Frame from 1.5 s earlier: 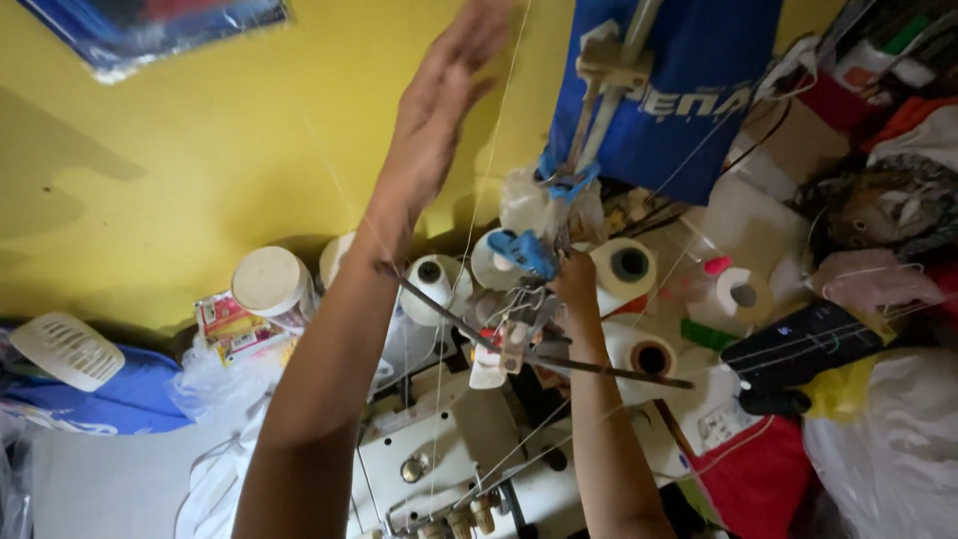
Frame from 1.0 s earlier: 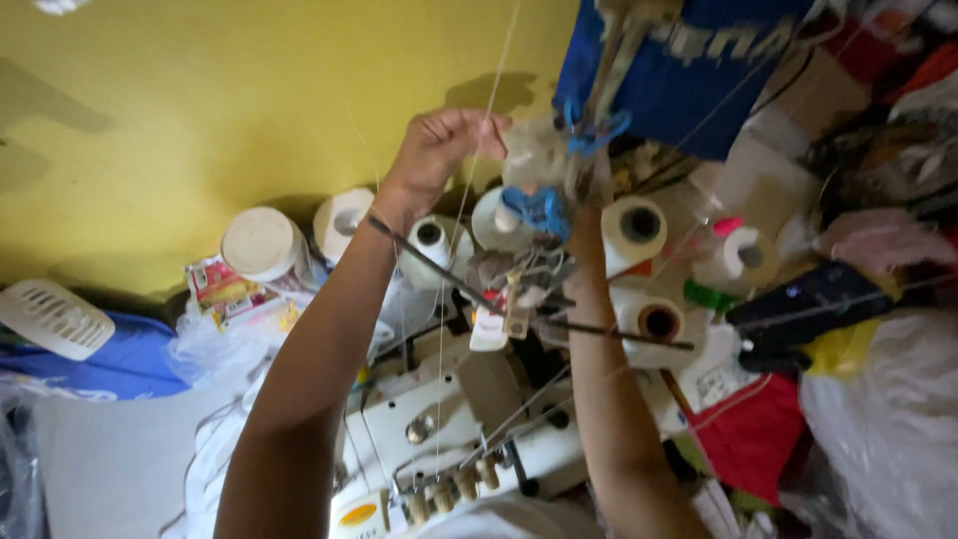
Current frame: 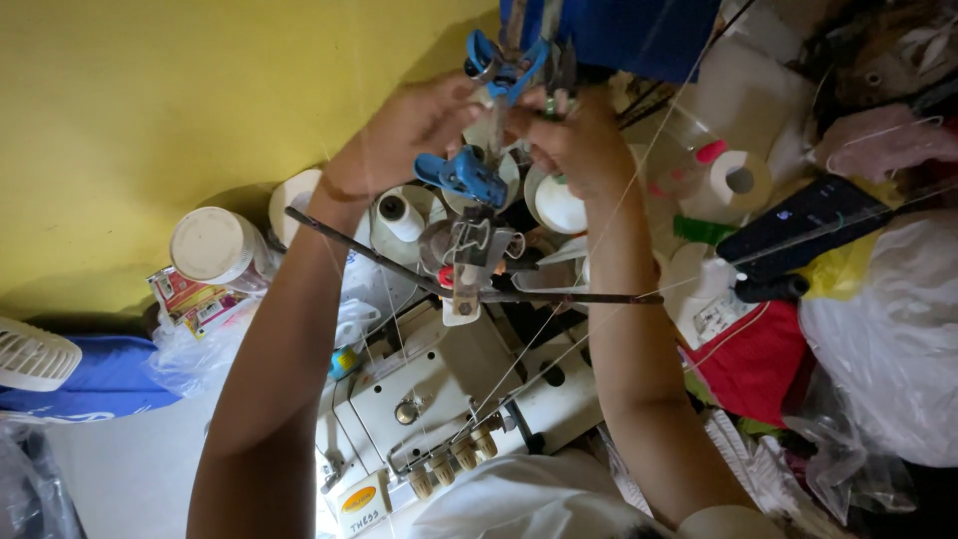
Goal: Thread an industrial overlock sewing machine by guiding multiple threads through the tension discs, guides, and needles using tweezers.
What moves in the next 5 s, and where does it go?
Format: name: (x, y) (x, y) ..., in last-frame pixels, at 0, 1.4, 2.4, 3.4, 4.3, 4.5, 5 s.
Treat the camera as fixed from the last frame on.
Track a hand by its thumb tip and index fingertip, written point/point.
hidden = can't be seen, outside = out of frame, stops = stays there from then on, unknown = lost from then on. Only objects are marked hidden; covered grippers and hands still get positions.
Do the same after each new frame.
green thread snips: (558, 87) (569, 154) (588, 119) (607, 100) (612, 110) (615, 115) (615, 148)
white sewing thread: (494, 108) (489, 52) hidden hidden hidden hidden (494, 82)
left hand: (480, 113)/(487, 119) (473, 42)/(471, 34) (466, 88)/(494, 78) (531, 78)/(509, 99) (491, 87)/(481, 95) (477, 87)/(480, 54) (494, 74)/(486, 78)
right hand: (497, 110)/(505, 133) (573, 77)/(561, 91) (545, 82)/(550, 84) (536, 89)/(532, 91) (554, 98)/(552, 120) (567, 101)/(559, 125) (572, 136)/(571, 128)

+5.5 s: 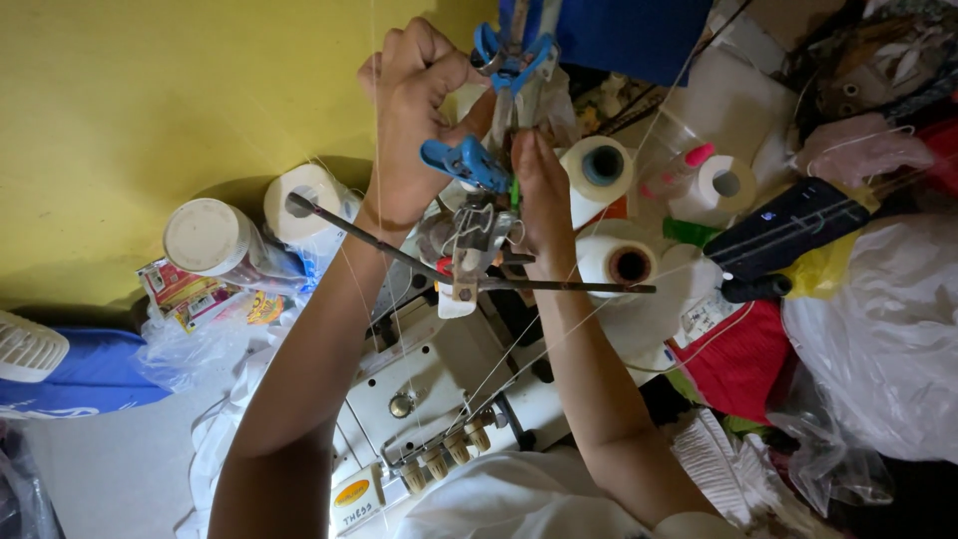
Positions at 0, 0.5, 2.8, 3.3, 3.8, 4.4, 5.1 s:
green thread snips: (516, 180) (523, 144) (570, 393) stops
left hand: (493, 88)/(481, 91) (507, 105)/(490, 86) unknown
right hand: (530, 139)/(526, 134) (531, 126)/(507, 157) (562, 471)/(567, 459) (552, 414)/(556, 404) (566, 420)/(568, 412) (550, 392)/(582, 373) (664, 251)/(689, 247)

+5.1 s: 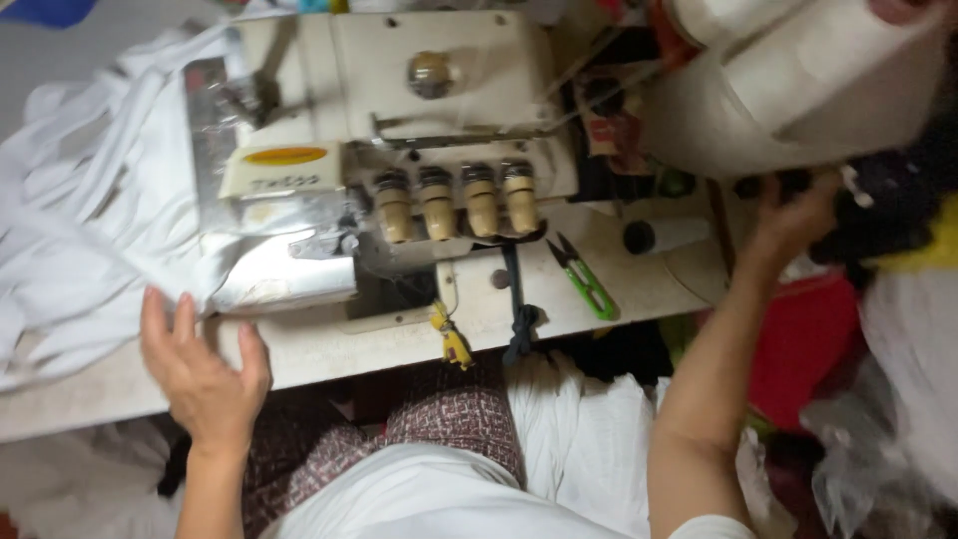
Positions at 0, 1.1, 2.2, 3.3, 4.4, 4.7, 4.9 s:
blue sewing lamp: hidden hidden (24, 236) (40, 249) stops
left hand: (237, 322)/(189, 299) (303, 198)/(298, 211) outside/(85, 228) (291, 269)/(291, 260) (296, 278)/(304, 262) stops
right hand: (769, 173)/(813, 168) (599, 246)/(601, 228) (594, 164)/(590, 134) (636, 205)/(642, 178) (539, 244)/(541, 240) (533, 241)/(536, 241) (531, 234)/(546, 241)

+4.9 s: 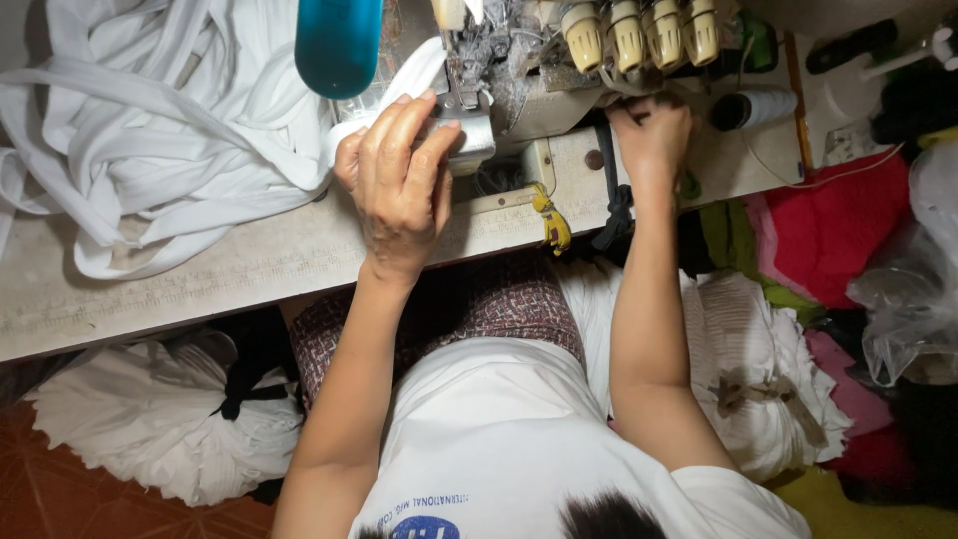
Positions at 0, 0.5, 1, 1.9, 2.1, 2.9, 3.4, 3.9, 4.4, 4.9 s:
long metal tweezers: hidden hidden (692, 213) (581, 150) (567, 130) (576, 154) (556, 135) (560, 142) (551, 136) (561, 147)
left hand: (441, 140)/(448, 121) (446, 145)/(451, 121) (612, 285)/(591, 200) (443, 240)/(439, 255) (445, 240)/(440, 251) (438, 230)/(435, 231) (440, 116)/(445, 104) (442, 117)/(448, 106) (437, 103)/(435, 108) (494, 54)/(481, 45)
right hand: (609, 110)/(625, 117) (652, 98)/(660, 85) (651, 215)/(649, 217) (556, 114)/(567, 123) (541, 98)/(552, 103) (547, 119)/(555, 130) (531, 104)/(538, 109) (539, 102)/(538, 114) (531, 101)/(530, 108) (539, 110)/(540, 119)

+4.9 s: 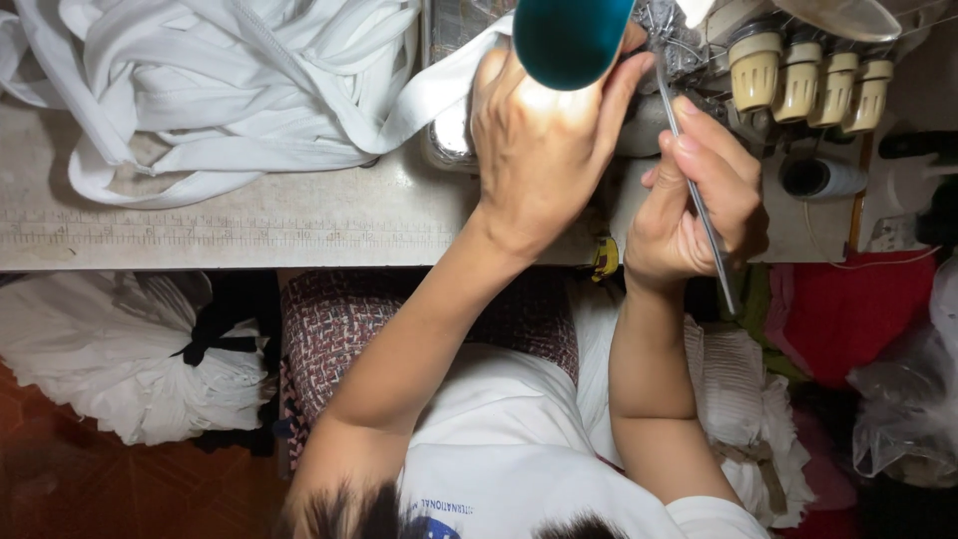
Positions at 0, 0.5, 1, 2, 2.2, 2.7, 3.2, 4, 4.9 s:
long metal tweezers: (695, 187) (717, 187) (719, 181) (714, 193) (715, 194) (743, 206) (699, 158) (705, 165) (717, 173)
white sewing thread: hidden (671, 42) (674, 42) (677, 43) (676, 44) (675, 48) (648, 45) stops
left hand: (645, 59)/(631, 45) (643, 55)/(639, 31) (645, 47)/(641, 54) (655, 46)/(650, 66) (650, 53)/(655, 57) (643, 69)/(638, 81) (634, 61)/(630, 60) (651, 62)/(637, 42) (647, 69)/(636, 49)
right hand: (681, 138)/(680, 149) (701, 149)/(715, 156) (701, 144)/(712, 152) (697, 161)/(711, 172) (700, 163)/(708, 170) (724, 177)/(735, 185) (681, 124)/(690, 129) (687, 133)/(698, 140) (694, 135)/(706, 143)

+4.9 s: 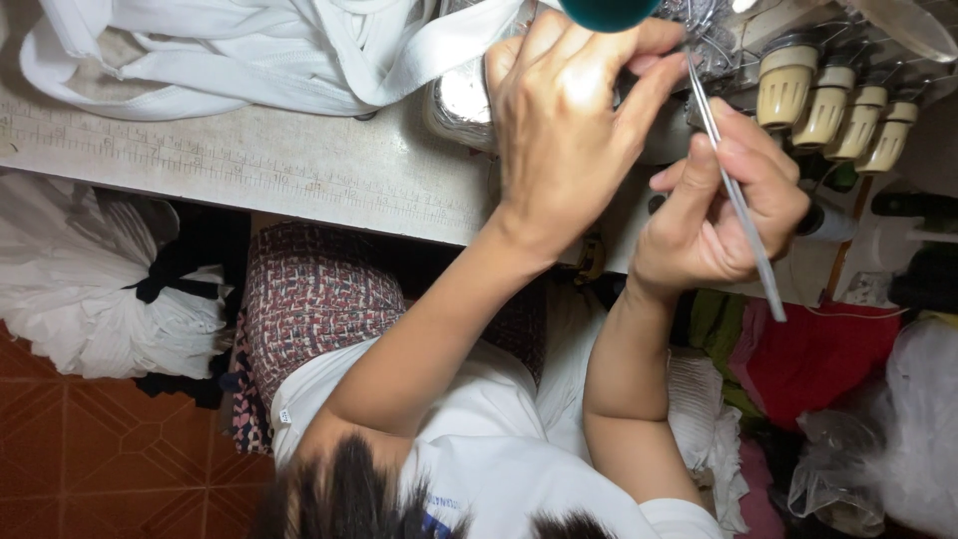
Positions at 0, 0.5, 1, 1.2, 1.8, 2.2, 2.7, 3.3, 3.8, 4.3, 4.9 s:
long metal tweezers: (732, 186) (814, 237) (748, 185) (738, 183) (735, 180) (761, 191) (735, 186) (759, 197) (888, 260) hidden hidden
white sewing thread: (692, 42) (643, 97) (646, 112) (642, 106) (654, 48) (685, 41) (682, 49) (705, 43) (725, 52) (735, 40) (527, 23)
left hand: (682, 63)/(675, 40) (612, 99)/(581, 110) (627, 106)/(574, 115) (624, 103)/(571, 115) (627, 72)/(631, 53) (648, 66)/(660, 38) (645, 67)/(648, 56) (687, 87)/(684, 44) (710, 44)/(696, 56) (663, 18)/(699, 33) outside
right hand: (717, 142)/(727, 153) (796, 208)/(814, 214) (732, 145)/(745, 147) (725, 142)/(737, 142) (721, 133)/(726, 137) (745, 161)/(753, 168) (716, 141)/(732, 141) (739, 161)/(747, 163) (901, 262)/(907, 249) (870, 102)/(832, 120) (803, 114)/(832, 80)

